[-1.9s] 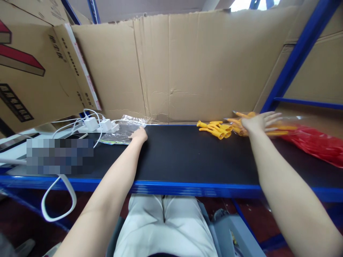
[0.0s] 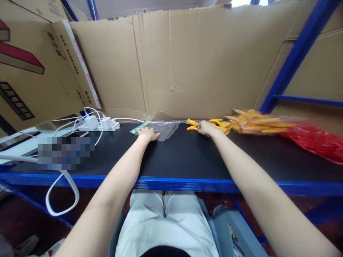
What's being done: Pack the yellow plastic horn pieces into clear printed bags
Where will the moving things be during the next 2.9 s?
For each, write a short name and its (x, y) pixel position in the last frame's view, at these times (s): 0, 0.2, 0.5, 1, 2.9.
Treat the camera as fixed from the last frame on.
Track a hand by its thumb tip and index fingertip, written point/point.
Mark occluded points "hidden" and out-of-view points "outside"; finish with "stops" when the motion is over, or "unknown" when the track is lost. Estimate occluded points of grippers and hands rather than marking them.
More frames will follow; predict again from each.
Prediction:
clear bag with colorful printed header: (156, 130) (155, 130) (152, 130) (151, 130) (168, 133)
yellow plastic horn piece: (196, 128) (193, 129) (192, 131) (182, 122) (169, 135)
yellow plastic horn piece: (195, 124) (191, 124) (187, 125) stops
left hand: (161, 134)/(153, 131) (160, 133)/(156, 128) (160, 132)/(157, 130) (161, 134)/(159, 132) (148, 130)/(150, 129)
right hand: (199, 132)/(197, 131) (197, 132)/(194, 130) (199, 136)/(200, 135) (189, 128)/(189, 125) (177, 139)/(177, 138)

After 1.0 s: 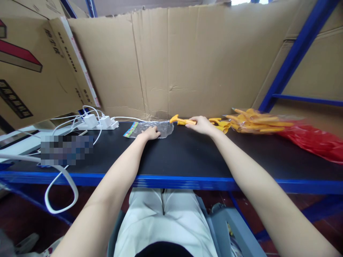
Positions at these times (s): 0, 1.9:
clear bag with colorful printed header: (150, 129) (167, 132)
yellow plastic horn piece: (181, 121) (168, 133)
left hand: (160, 133)/(158, 131) (147, 128)/(149, 127)
right hand: (188, 126)/(188, 124) (176, 138)/(176, 136)

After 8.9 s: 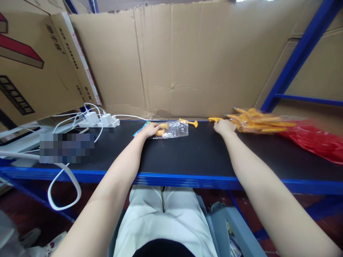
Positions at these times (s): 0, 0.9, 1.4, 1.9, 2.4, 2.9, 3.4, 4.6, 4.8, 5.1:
clear bag with colorful printed header: (163, 129) (163, 129) (163, 129) (163, 129) (164, 130) (167, 132) (170, 132) stops
yellow plastic horn piece: (218, 121) (192, 131) (199, 131) (189, 127) (189, 122) (186, 129) (184, 128) (177, 130) stops
left hand: (160, 126)/(160, 128) (160, 126)/(161, 128) (160, 126)/(161, 128) (160, 126)/(161, 127) (162, 127)/(162, 128) (165, 127)/(165, 125) (168, 128)/(167, 128) (170, 126)/(167, 123) stops
right hand: (216, 124)/(219, 124) (196, 132)/(192, 130) (201, 133)/(200, 132) (192, 130)/(192, 127) (193, 124)/(191, 123) (189, 131)/(189, 131) (188, 130)/(187, 130) (184, 131)/(180, 130) unknown

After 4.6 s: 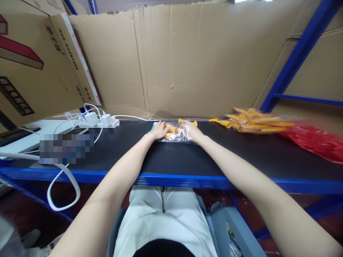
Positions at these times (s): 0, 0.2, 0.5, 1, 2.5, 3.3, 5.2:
clear bag with colorful printed header: (171, 132) (171, 132) (171, 132) (171, 133) (161, 129) (161, 129) (171, 132)
yellow plastic horn piece: (221, 122) (221, 122) (221, 122) (221, 122) (218, 121) (206, 127) (176, 131)
left hand: (169, 127)/(166, 123) (170, 127)/(166, 123) (171, 128)/(166, 123) (170, 129)/(168, 121) (158, 128)/(156, 128) (159, 128)/(156, 128) (166, 122)/(167, 124)

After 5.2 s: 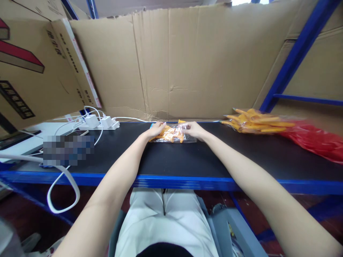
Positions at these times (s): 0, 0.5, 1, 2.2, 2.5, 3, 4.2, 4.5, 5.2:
clear bag with colorful printed header: (171, 133) (170, 133) (170, 133) (169, 132) (168, 131) (162, 129) (163, 129) (163, 129) (168, 132)
yellow plastic horn piece: (186, 123) (186, 123) (186, 123) (186, 123) (186, 123) (186, 123) (195, 128) (189, 127) (182, 134)
left hand: (166, 123)/(167, 125) (164, 120)/(166, 124) (161, 129)/(162, 124) (163, 127)/(162, 130) (160, 128)/(159, 130) (156, 127)/(154, 129) (156, 127)/(155, 129) (156, 127)/(155, 129) (165, 124)/(161, 128)
right hand: (181, 131)/(177, 129) (181, 135)/(184, 139) (180, 135)/(179, 135) (178, 135)/(177, 135) (185, 126)/(182, 124) (200, 129)/(199, 125) (199, 130)/(199, 130) (194, 128)/(193, 128) (182, 135)/(180, 134)

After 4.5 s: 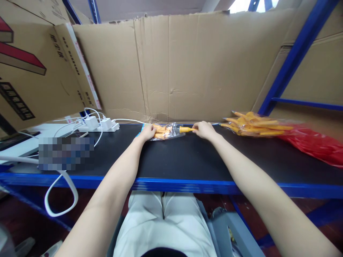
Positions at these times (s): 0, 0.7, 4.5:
yellow plastic horn piece: (188, 130) (181, 137) hidden
left hand: (155, 129)/(154, 131) (164, 126)/(161, 130) (159, 130)/(159, 129)
right hand: (194, 131)/(193, 130) (181, 138)/(180, 136) (179, 132)/(181, 135)

